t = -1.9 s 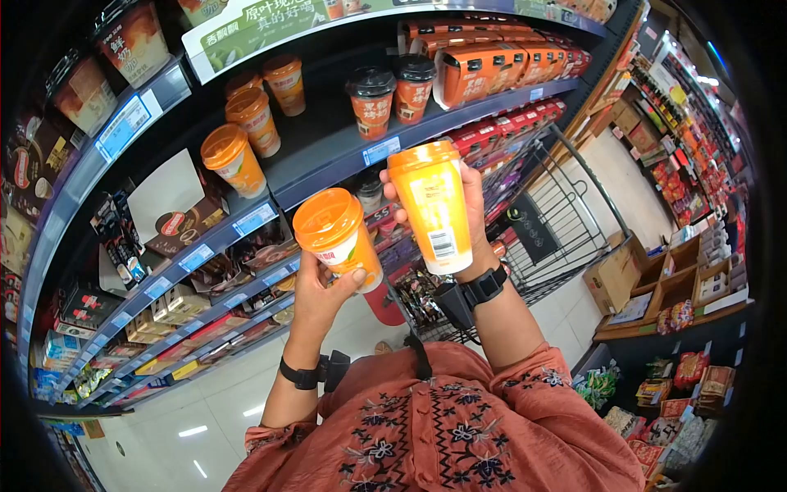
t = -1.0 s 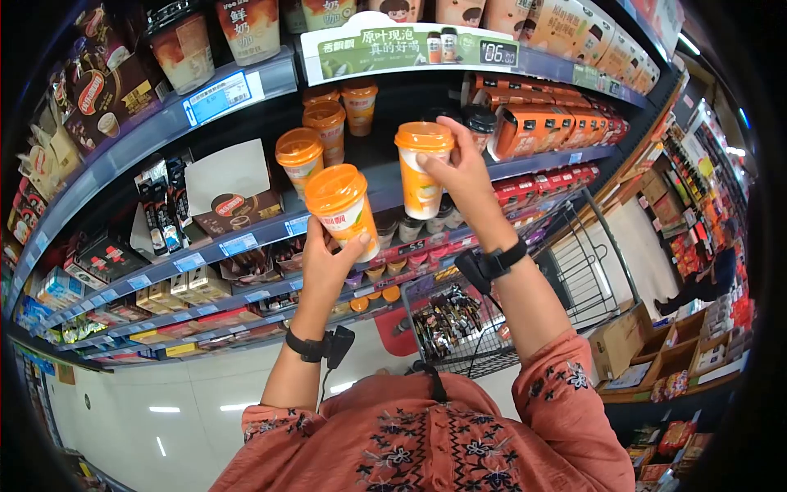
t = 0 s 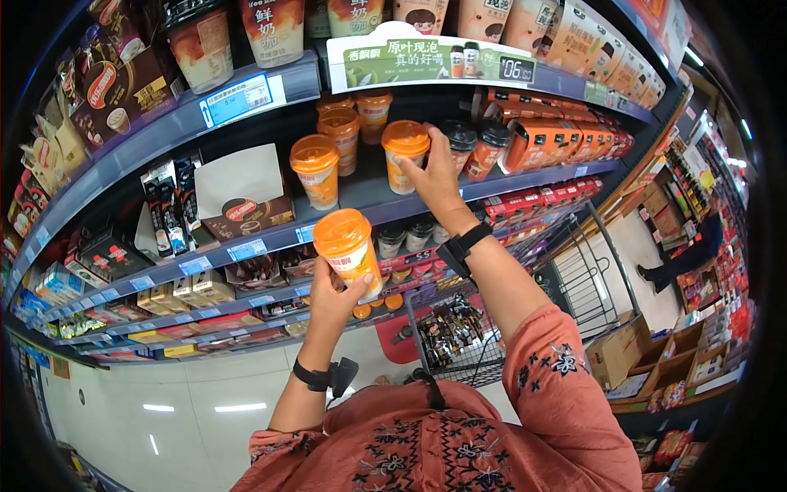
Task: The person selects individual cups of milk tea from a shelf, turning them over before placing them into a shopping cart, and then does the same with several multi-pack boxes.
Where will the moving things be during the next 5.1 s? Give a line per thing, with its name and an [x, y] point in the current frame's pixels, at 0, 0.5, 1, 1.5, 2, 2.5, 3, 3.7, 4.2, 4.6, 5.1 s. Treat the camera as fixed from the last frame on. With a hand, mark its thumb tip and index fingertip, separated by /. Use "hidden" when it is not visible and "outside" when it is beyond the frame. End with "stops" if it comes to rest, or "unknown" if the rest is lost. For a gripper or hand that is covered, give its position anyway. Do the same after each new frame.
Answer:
orange-lidded yellow milk tea cup: [348, 252] [355, 254] [388, 258] [464, 267] [510, 276] [523, 263] [469, 296] [468, 302] [460, 306] stops
orange-lidded yellow milk tea cup: [316, 171] [316, 171] [316, 171] [316, 171] [322, 172] [473, 291] [503, 359] [490, 365] [487, 365] [489, 369] [492, 372]
orange-lidded yellow milk tea cup: [339, 137] [339, 137] [339, 137] [339, 137] [339, 137] [339, 137] [339, 137] [339, 139] [372, 194] [386, 232] [397, 230]
left hand: [370, 275]/[345, 246] [377, 280]/[351, 249] [403, 289]/[383, 254] [342, 183]/[323, 143] [329, 166]/[313, 139] [494, 300]/[487, 252] [505, 381]/[519, 332] [358, 135]/[327, 110] [360, 175]/[349, 139] [366, 195]/[393, 153] [373, 180]/[415, 151]
right hand: [401, 158]/[428, 124] [408, 166]/[427, 131] [401, 264]/[398, 226] [470, 268]/[453, 244] [521, 285]/[500, 259] [533, 273]/[513, 255] [486, 316]/[464, 306] [481, 316]/[462, 304] [474, 318]/[453, 304] stops

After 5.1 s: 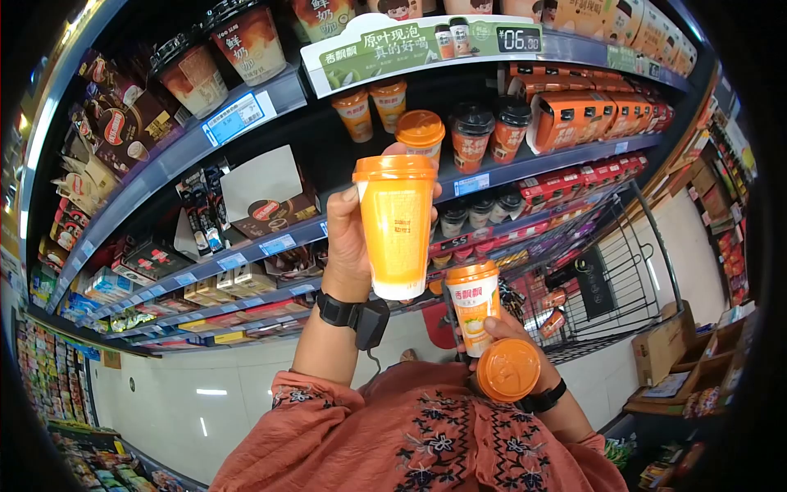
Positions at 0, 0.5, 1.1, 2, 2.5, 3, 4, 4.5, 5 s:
orange-lidded yellow milk tea cup: [475, 306] [473, 305] [472, 304] [476, 305] [475, 306] [475, 308] [497, 275] [510, 239] [488, 251]
orange-lidded yellow milk tea cup: [507, 370] [506, 370] [505, 370] [506, 372] [505, 372] [505, 375] [482, 305] [378, 161] [345, 122]
orange-lidded yellow milk tea cup: [396, 226] [391, 223] [388, 218] [364, 152] [371, 159] stops
left hand: [352, 184]/[405, 145] [350, 183]/[398, 143] [350, 179]/[394, 144] [377, 147]/[337, 130] [371, 146]/[343, 136] [382, 152]/[358, 127] [481, 325]/[491, 253] [327, 133]/[341, 116] [306, 127]/[316, 116]
right hand: [488, 319]/[471, 304] [486, 318]/[470, 301] [485, 318]/[469, 301] [488, 321]/[472, 305] [487, 321]/[472, 304] [488, 323]/[472, 305] [488, 301]/[476, 282] [527, 242]/[497, 227] [504, 253]/[475, 237]

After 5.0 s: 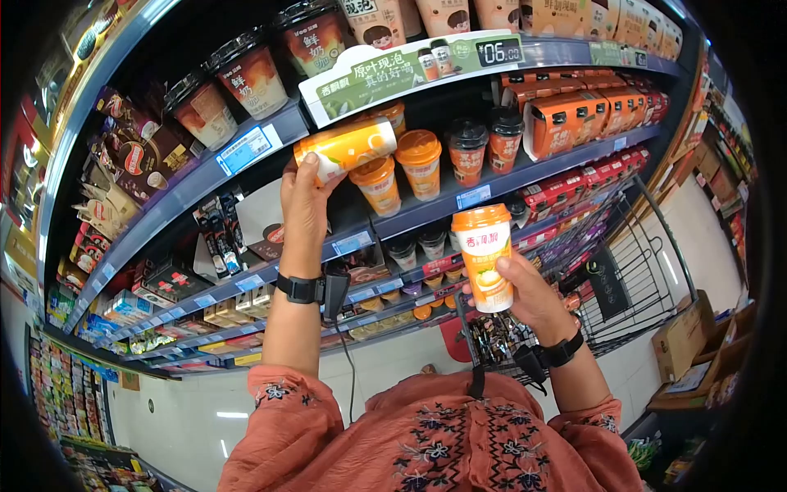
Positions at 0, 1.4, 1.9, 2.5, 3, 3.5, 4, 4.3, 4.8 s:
orange-lidded yellow milk tea cup: [486, 257] [475, 272] [468, 274] [472, 228] [452, 205] [428, 212] [428, 208] [425, 206] [429, 142]
orange-lidded yellow milk tea cup: [346, 148] [352, 131] [352, 129] [357, 135] [352, 149] stops
left hand: [309, 154]/[319, 144] [376, 133]/[353, 128] [379, 133]/[360, 121] [370, 131]/[356, 118] [461, 242]/[425, 189] [406, 229]/[425, 203] [409, 227]/[420, 199] [405, 225]/[420, 199] [385, 225]/[399, 205]
right hand: [500, 258]/[474, 246] [483, 280]/[466, 258] [476, 283]/[461, 259] [483, 234]/[467, 208] [460, 208]/[450, 184] [452, 158]/[446, 164] [431, 154]/[441, 165] [423, 156]/[440, 168] [454, 106]/[457, 113]

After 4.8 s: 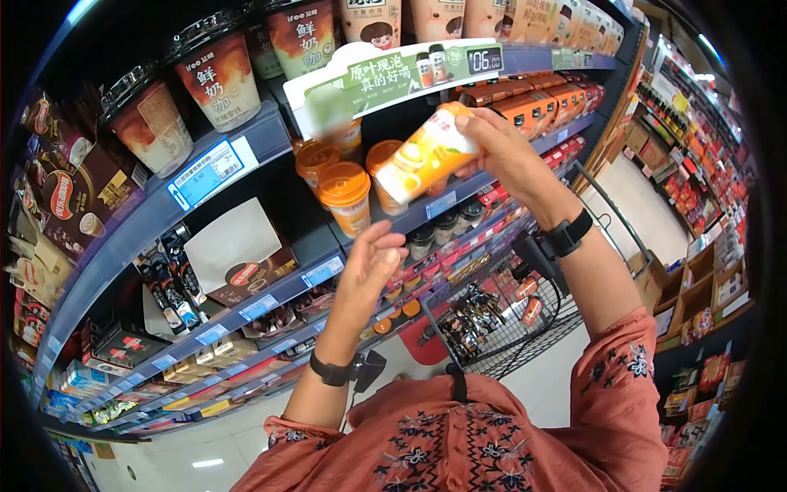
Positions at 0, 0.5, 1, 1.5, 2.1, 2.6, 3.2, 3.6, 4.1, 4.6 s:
orange-lidded yellow milk tea cup: [427, 154] [410, 119] [375, 132] [366, 142] [360, 146] [360, 147] [357, 147] stops
left hand: [392, 250]/[389, 224] [395, 298]/[394, 274] [390, 307]/[390, 286] [373, 310]/[376, 292] [370, 307]/[374, 292] [371, 312]/[377, 301] [372, 313]/[379, 303] [362, 292]/[359, 275] [367, 219]/[325, 198] [363, 220]/[326, 205]
right hand: [461, 116]/[450, 122] [437, 103]/[453, 96] [378, 118]/[379, 96] [360, 141]/[357, 117] [349, 142]/[346, 119] [342, 144]/[336, 118] [352, 154]/[350, 137] [348, 148]/[344, 116] [387, 179]/[379, 138] [374, 181]/[369, 139]

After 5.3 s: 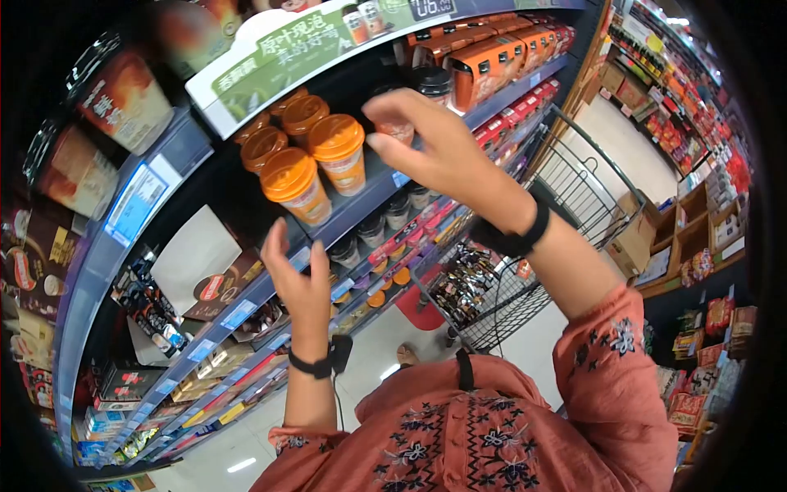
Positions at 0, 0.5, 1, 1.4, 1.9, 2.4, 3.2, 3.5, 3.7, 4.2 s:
black-lidded orange milk tea cup: [525, 264] [525, 264] [525, 264] [525, 264] [525, 264] [522, 272] [524, 243] [534, 209] [550, 191] [541, 192]
left hand: [315, 244]/[281, 222] [458, 283]/[444, 273] [530, 304]/[512, 298] [526, 287]/[511, 285] [519, 290]/[508, 289] [512, 297]/[500, 297] [516, 283]/[503, 280] [520, 248]/[502, 238] [549, 224]/[517, 207] [543, 216]/[507, 196]
right hand: [375, 142]/[377, 111] [521, 267]/[514, 261] [588, 201]/[580, 201] [561, 194]/[556, 198] [525, 247]/[532, 254] [518, 261]/[529, 260] [521, 237]/[521, 239] [543, 194]/[531, 192] [559, 176]/[541, 165] [562, 175]/[535, 154]

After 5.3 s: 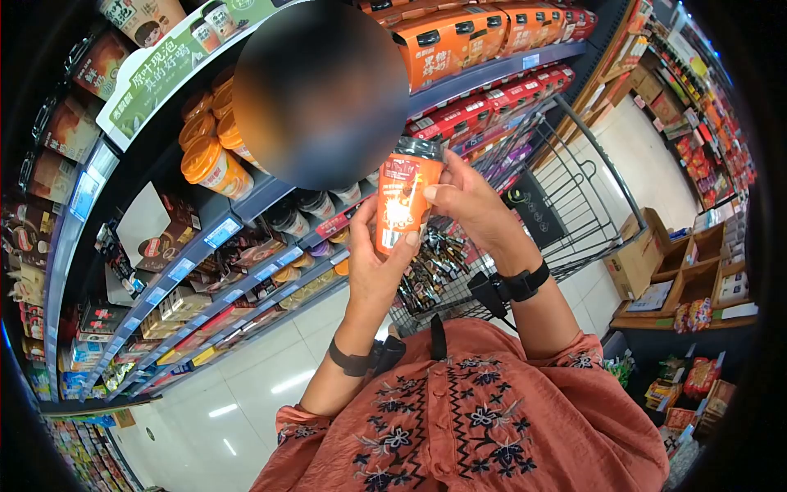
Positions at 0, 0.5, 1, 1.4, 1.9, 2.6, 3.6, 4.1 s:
black-lidded orange milk tea cup: [406, 197] [369, 213] [295, 251] [294, 262] [287, 266] stops
left hand: [416, 231]/[379, 196] [386, 235]/[363, 211] [305, 267]/[305, 245] [304, 277]/[304, 255] [298, 281]/[299, 258] [295, 279]/[297, 255] stops
right hand: [432, 188]/[420, 155] [399, 173]/[393, 147] [338, 108]/[341, 91] [304, 105]/[308, 70] [300, 94]/[305, 73] unknown

